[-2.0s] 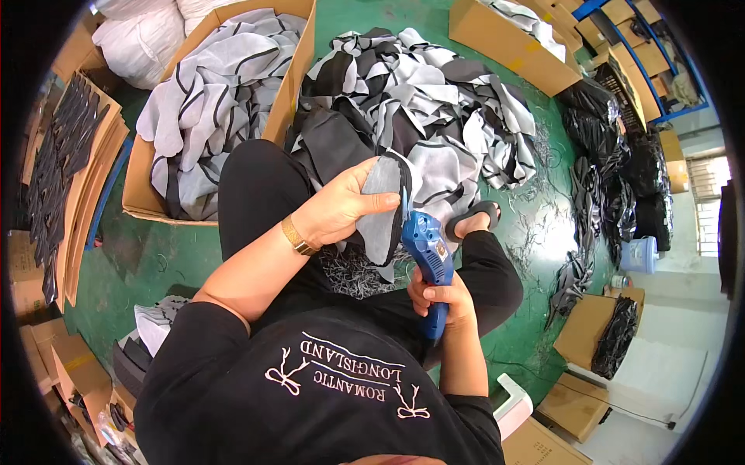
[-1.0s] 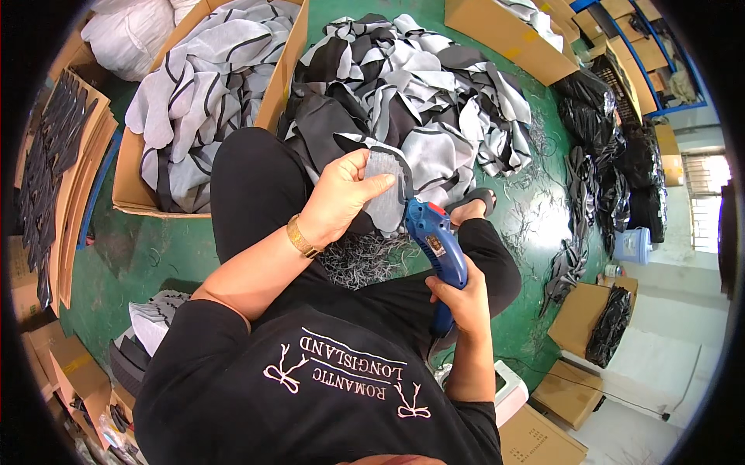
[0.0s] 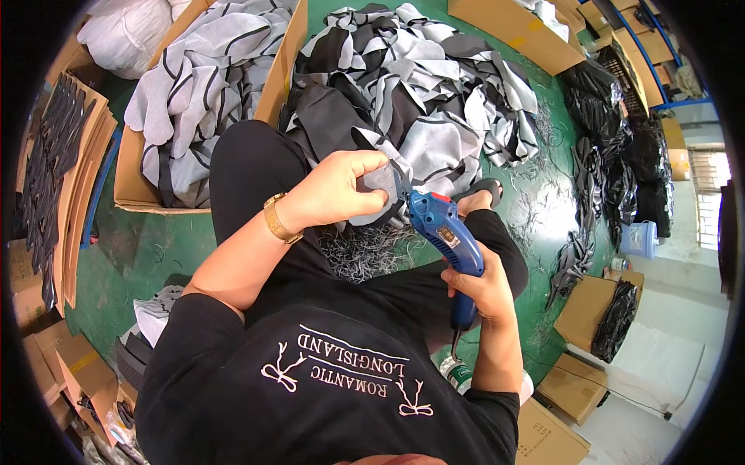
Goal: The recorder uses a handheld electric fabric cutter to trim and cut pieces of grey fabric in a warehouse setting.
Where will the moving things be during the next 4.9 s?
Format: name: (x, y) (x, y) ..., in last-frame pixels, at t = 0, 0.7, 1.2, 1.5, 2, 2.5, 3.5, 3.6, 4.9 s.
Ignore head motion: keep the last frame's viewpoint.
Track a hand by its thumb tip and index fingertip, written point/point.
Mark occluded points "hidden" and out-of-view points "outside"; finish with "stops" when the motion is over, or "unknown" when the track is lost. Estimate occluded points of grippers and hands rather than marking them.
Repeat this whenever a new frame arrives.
blue electric fabric cutter: (453, 238) (463, 221) (436, 248) (436, 246) (440, 238) (441, 243) (423, 205) (423, 206) (463, 218)
grey fabric piece with black trim: (378, 189) (374, 184) (373, 189) (377, 184) (376, 189) (374, 194) (393, 223) (394, 222) (387, 177)
left hand: (381, 197)/(386, 188) (374, 192)/(387, 177) (374, 171)/(380, 156) (380, 180)/(387, 159) (378, 194)/(387, 173) (385, 193)/(393, 184) (364, 161)/(392, 202) (363, 157)/(396, 197) (385, 151)/(395, 151)
right hand: (443, 276)/(446, 251) (448, 260)/(448, 241) (423, 280)/(431, 259) (423, 279)/(430, 259) (426, 273)/(431, 250) (434, 278)/(437, 253) (416, 238)/(428, 210) (416, 240)/(428, 211) (443, 250)/(452, 229)

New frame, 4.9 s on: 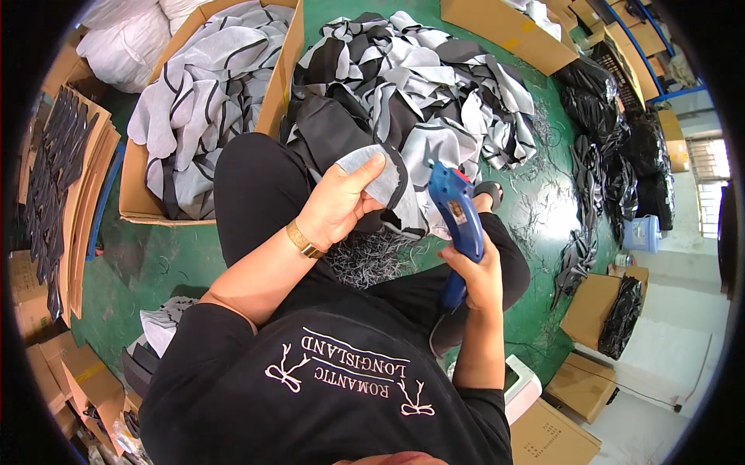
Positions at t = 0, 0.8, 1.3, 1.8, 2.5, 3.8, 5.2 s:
blue electric fabric cutter: (462, 221) (455, 245) (464, 245) (468, 243) (432, 189) (445, 256) (449, 251)
grey fabric piece with black trim: (385, 184) (382, 167) (386, 172) (388, 180) (386, 198) (391, 193) (385, 179)
left hand: (382, 159)/(393, 158) (404, 176)/(407, 160) (399, 185)/(407, 169) (393, 201)/(407, 188) (407, 196)/(414, 185) (404, 199)/(414, 186) (386, 176)/(391, 166)
right hand: (443, 253)/(452, 232) (439, 282)/(441, 262) (452, 284)/(454, 261) (457, 281)/(460, 257) (419, 223)/(427, 204) (440, 292)/(432, 276) (441, 285)/(445, 265)

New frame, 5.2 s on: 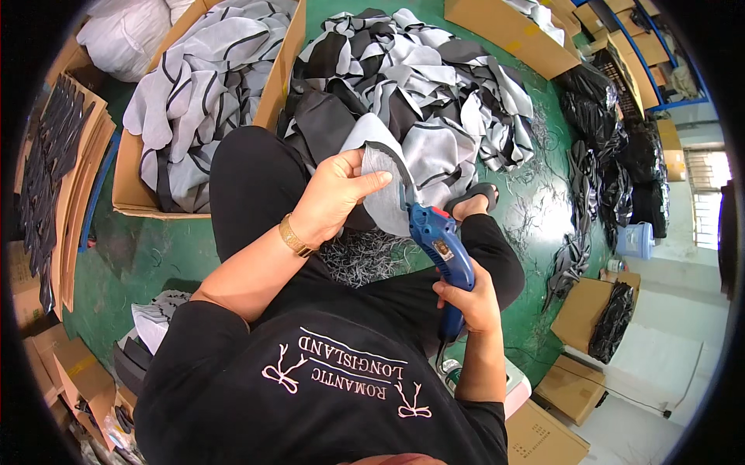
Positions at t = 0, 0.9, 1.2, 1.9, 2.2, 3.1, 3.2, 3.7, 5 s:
blue electric fabric cutter: (447, 253) (449, 244) (449, 249) (490, 211) (495, 200) (499, 200) (498, 198) (450, 192) (434, 202)
grey fabric piece with black trim: (384, 178) (378, 200) (372, 210) (354, 147) (187, 81) stops
grey fabric piece with black trim: hidden hidden hidden hidden hidden (396, 129) (411, 128) (400, 244) (379, 195)
left hand: (388, 176)/(392, 166) (388, 202)/(381, 198) (377, 211)/(387, 199) (305, 124)/(307, 110) (201, 98)/(197, 80) (385, 123)/(383, 121) (401, 117)/(401, 115) (427, 222)/(426, 216) (345, 161)/(384, 163)
right hand: (438, 287)/(442, 267) (441, 280)/(440, 257) (441, 285)/(439, 259) (477, 245)/(472, 227) (480, 227)/(475, 212) (490, 221)/(481, 211) (487, 221)/(480, 211) (440, 226)/(443, 195) (419, 228)/(425, 209)

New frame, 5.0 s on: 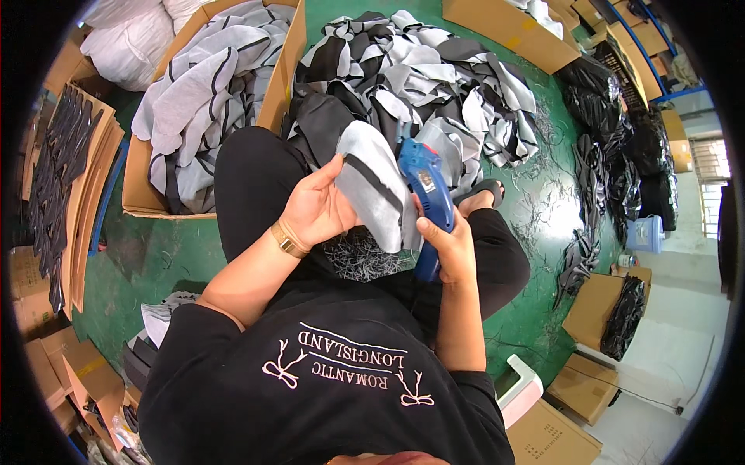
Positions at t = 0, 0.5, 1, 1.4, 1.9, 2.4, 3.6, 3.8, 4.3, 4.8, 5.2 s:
blue electric fabric cutter: (431, 193) (416, 191) (448, 186) (427, 235) (429, 233) (437, 236) (441, 241) (436, 247) (438, 243) (442, 242) (453, 202)
grey fabric piece with black trim: (375, 188) (375, 210) (356, 178) (349, 158) (355, 159) (355, 160) (363, 167) (365, 168) (367, 176) (373, 190) (385, 202)
left hand: (340, 156)/(378, 156) (379, 197)/(390, 178) (373, 180)/(377, 171) (368, 163)/(371, 155) (376, 171)/(377, 161) (378, 182)/(377, 164) (371, 158)/(373, 155) (374, 153)/(376, 152) (380, 167)/(385, 163) (387, 180)/(388, 177) (396, 200)/(402, 190)
right hand: (416, 219)/(423, 202) (401, 218)/(412, 200) (433, 215)/(440, 198) (418, 270)/(426, 249) (419, 271)/(425, 251) (428, 274)/(432, 250) (430, 277)/(434, 254) (428, 285)/(430, 263) (430, 282)/(432, 257) (433, 280)/(434, 257) (433, 234)/(441, 215)

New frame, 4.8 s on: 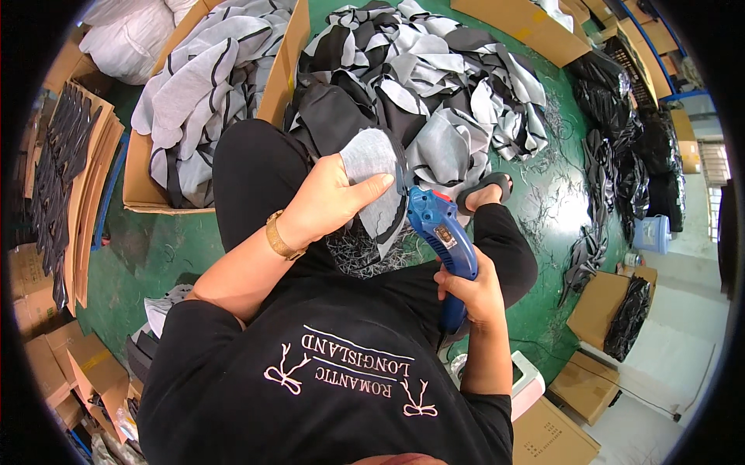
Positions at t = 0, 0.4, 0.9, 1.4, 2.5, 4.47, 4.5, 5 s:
blue electric fabric cutter: (449, 241) (462, 200) (467, 203) (447, 254) (453, 257) (453, 245) stops
grey fabric piece with black trim: (377, 186) (390, 199) (390, 199) (383, 203) (387, 198) (391, 189) (391, 190) (389, 183)
left hand: (392, 176)/(394, 172) (401, 197)/(408, 186) (401, 170)/(411, 160) (402, 165)/(414, 157) (408, 172)/(415, 154) (398, 175)/(397, 171) (398, 176)/(395, 173) (390, 196)/(389, 191)
right hand: (438, 280)/(441, 256) (440, 233)/(448, 213) (451, 240)/(446, 219) (442, 290)/(435, 273) (449, 293)/(442, 276) (441, 279)/(447, 256) (441, 278)/(446, 256) (447, 281)/(449, 254)

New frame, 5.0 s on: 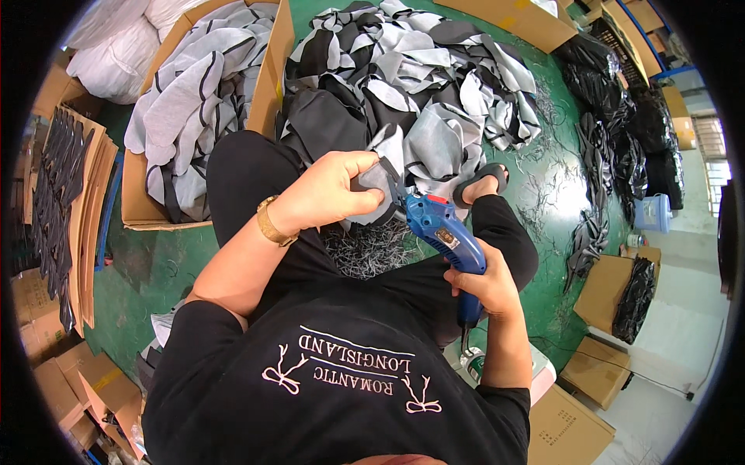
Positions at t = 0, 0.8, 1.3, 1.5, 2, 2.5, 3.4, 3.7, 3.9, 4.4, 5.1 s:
blue electric fabric cutter: (452, 239) (431, 185) (473, 212) (456, 233) (455, 231) (466, 235) (430, 171) (449, 189) (471, 226) (457, 186) (445, 237)
grey fabric piece with black trim: (380, 184) (396, 225) (378, 169) (375, 162) (378, 164) (383, 169) (391, 187) (397, 187) (389, 171) (406, 200) (370, 176)
left hand: (381, 196)/(381, 191) (398, 201)/(414, 192) (385, 155)/(389, 146) (392, 161)/(394, 146) (401, 175)/(404, 156) (392, 184)/(407, 169) (406, 209)/(416, 191) (408, 186)/(416, 175) (401, 181)/(409, 166) (415, 210)/(423, 193) (376, 160)/(386, 156)
right hand: (446, 277)/(447, 250) (415, 226)/(427, 197) (454, 246)/(459, 227) (443, 271)/(448, 249) (443, 271)/(447, 249) (458, 275)/(460, 251) (415, 215)/(428, 189) (437, 229)/(438, 211) (460, 261)/(454, 246) (433, 225)/(447, 205) (438, 272)/(443, 249)

